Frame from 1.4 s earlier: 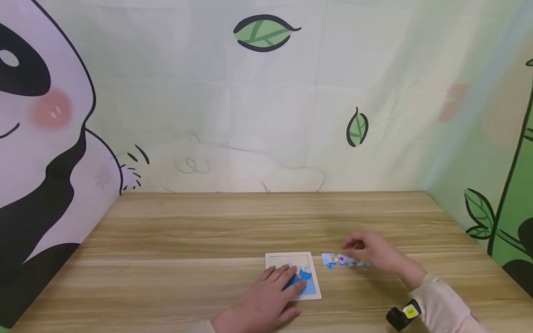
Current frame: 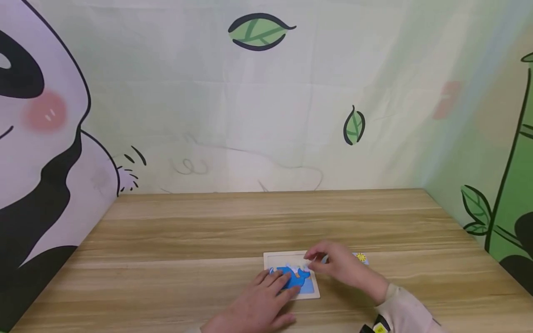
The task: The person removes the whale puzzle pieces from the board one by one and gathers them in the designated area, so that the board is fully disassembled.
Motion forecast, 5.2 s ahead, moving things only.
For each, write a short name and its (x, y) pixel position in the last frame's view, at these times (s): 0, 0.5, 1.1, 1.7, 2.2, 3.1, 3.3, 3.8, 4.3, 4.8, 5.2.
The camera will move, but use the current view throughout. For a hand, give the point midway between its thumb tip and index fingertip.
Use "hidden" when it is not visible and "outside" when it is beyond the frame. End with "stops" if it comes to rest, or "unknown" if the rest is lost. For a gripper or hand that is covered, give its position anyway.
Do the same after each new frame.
blue whale tail puzzle piece: (303, 274) (303, 274) (302, 273) (302, 272) (304, 272) (306, 271) (306, 270) (312, 264) (324, 260) (335, 260) (345, 262)
right hand: (301, 255) (295, 258) (293, 261) (294, 261) (295, 259) (297, 256) (298, 255) (305, 249) (315, 245) (325, 246) (334, 249)

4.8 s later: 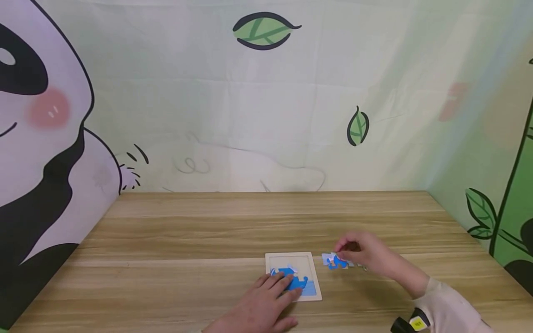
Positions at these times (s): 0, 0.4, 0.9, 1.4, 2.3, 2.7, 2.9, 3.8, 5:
blue whale tail puzzle piece: (338, 262) (348, 264) (359, 270) (369, 276) stops
right hand: (328, 247) (336, 251) (346, 254) (356, 260) (355, 264) (355, 264) (355, 264) (341, 254) (313, 251)

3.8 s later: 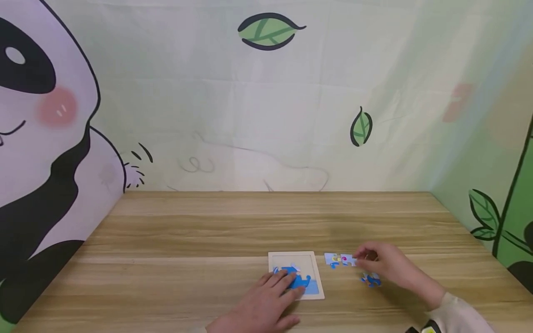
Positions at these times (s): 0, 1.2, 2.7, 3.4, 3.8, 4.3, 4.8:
right hand: (344, 253) (316, 250) (290, 259) stops

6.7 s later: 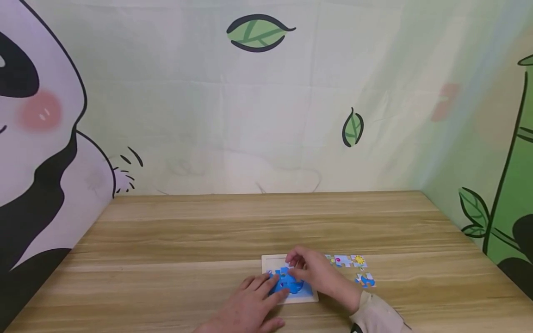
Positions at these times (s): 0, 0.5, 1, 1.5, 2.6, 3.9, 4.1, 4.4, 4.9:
blue whale body puzzle piece: (286, 274) (290, 274) (305, 266) (323, 265) (347, 279) stops
right hand: (283, 259) (287, 254) (299, 247) (315, 246) (335, 258) (333, 260) (328, 256) (317, 253) (302, 253)

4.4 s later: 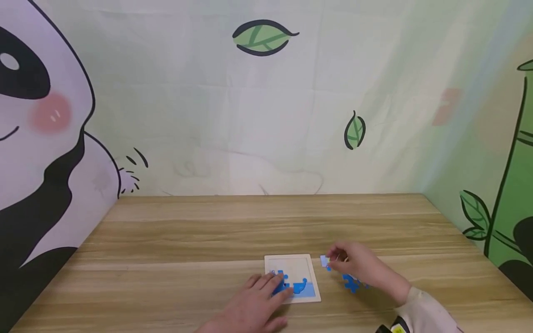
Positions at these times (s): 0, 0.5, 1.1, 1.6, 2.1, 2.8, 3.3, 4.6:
blue whale head puzzle piece: (279, 275) (279, 275) (279, 275) (279, 275) (277, 277) (277, 276) (277, 277) (301, 266)
left hand: (287, 292) (290, 299) (292, 308) stops
right hand: (319, 253) (305, 254) (287, 260) (278, 263) (277, 266) (277, 264) (277, 262) (299, 253)

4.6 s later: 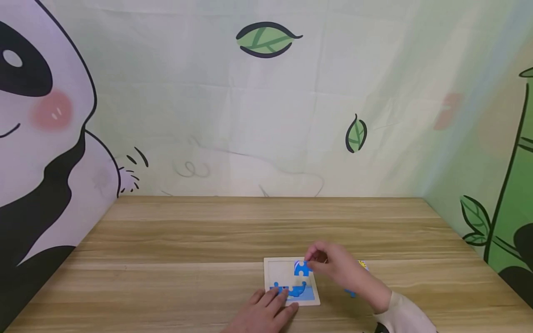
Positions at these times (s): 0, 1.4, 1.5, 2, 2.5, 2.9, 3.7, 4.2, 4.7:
blue whale head puzzle piece: (301, 268) (331, 283) (331, 284) (330, 284) (330, 285) (329, 286) (329, 286) hidden hidden
right hand: (300, 256) (325, 268) (325, 268) (324, 269) (323, 270) (322, 268) (310, 268) (302, 272) (299, 275)

